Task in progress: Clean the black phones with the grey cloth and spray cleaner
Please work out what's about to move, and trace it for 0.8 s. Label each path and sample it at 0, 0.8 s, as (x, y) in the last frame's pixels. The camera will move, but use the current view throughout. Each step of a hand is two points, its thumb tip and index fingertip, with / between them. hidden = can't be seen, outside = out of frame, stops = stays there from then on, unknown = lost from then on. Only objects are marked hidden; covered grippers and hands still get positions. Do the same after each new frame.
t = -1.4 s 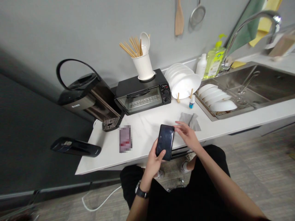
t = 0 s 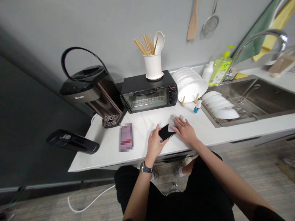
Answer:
grey cloth: (175, 123) (165, 129)
right hand: (173, 128)/(173, 120) (161, 136)/(162, 126)

